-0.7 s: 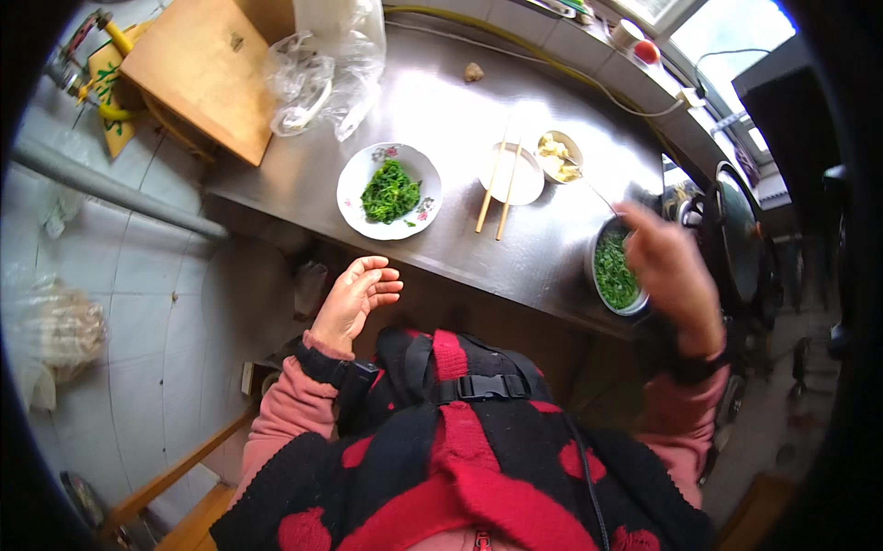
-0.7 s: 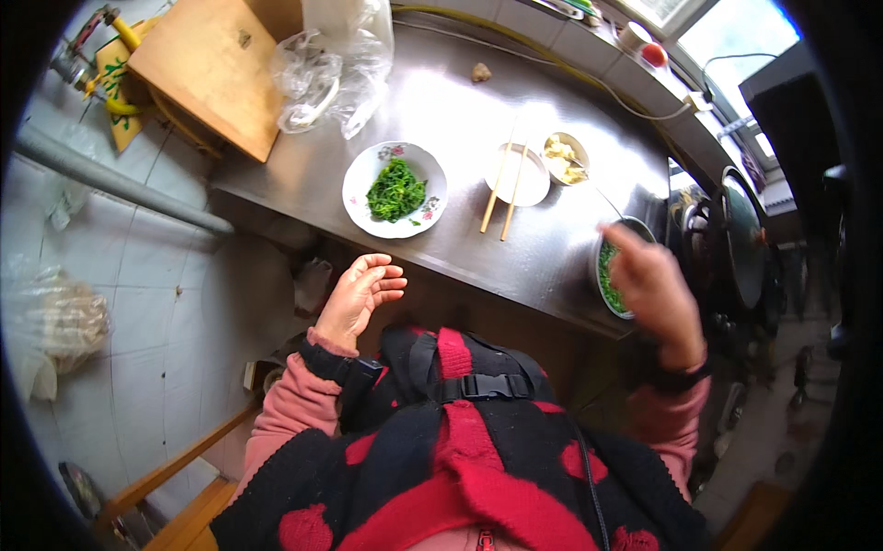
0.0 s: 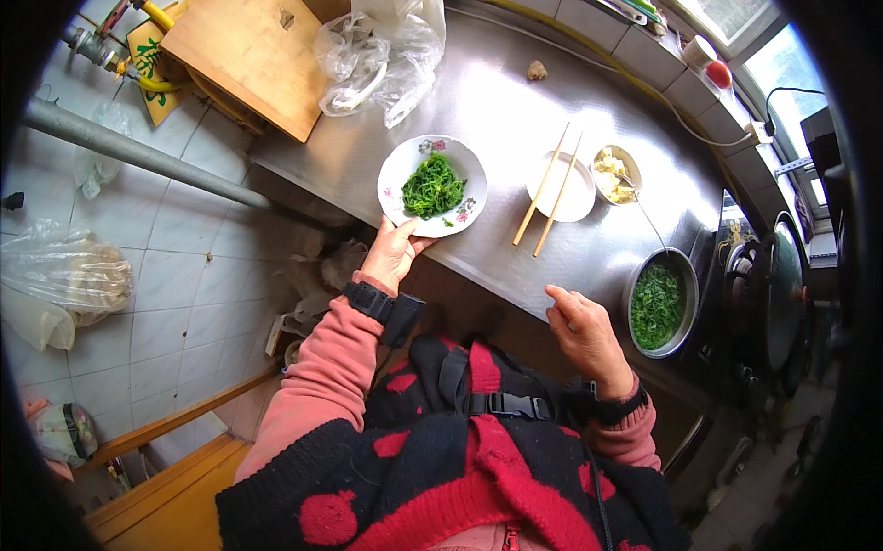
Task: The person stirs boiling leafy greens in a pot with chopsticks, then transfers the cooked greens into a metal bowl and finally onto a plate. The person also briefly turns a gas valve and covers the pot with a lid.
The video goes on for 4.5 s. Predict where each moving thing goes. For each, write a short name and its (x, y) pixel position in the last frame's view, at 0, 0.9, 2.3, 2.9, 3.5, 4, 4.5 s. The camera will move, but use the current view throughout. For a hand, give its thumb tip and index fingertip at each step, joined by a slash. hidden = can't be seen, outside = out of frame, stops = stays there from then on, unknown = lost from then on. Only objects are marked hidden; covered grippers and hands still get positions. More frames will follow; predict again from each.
white floral plate of leafy greens: (432, 186) (409, 263) (672, 435) (703, 455) (710, 464) (714, 471) (717, 474)
pair of wooden chopsticks: (549, 191) (564, 208) (665, 458) (693, 472) (700, 478) (704, 485) (705, 491)
left hand: (418, 218)/(406, 197) (375, 289)/(380, 247) (659, 423)/(664, 413) (693, 447)/(697, 436) (700, 457)/(702, 448) (704, 465)/(706, 456) (707, 468)/(709, 460)
right hand: (554, 313)/(551, 293) (552, 247)/(560, 237) (649, 466)/(655, 462) (676, 479)/(684, 477) (683, 486)/(692, 482) (686, 493)/(695, 490) (690, 497)/(697, 494)

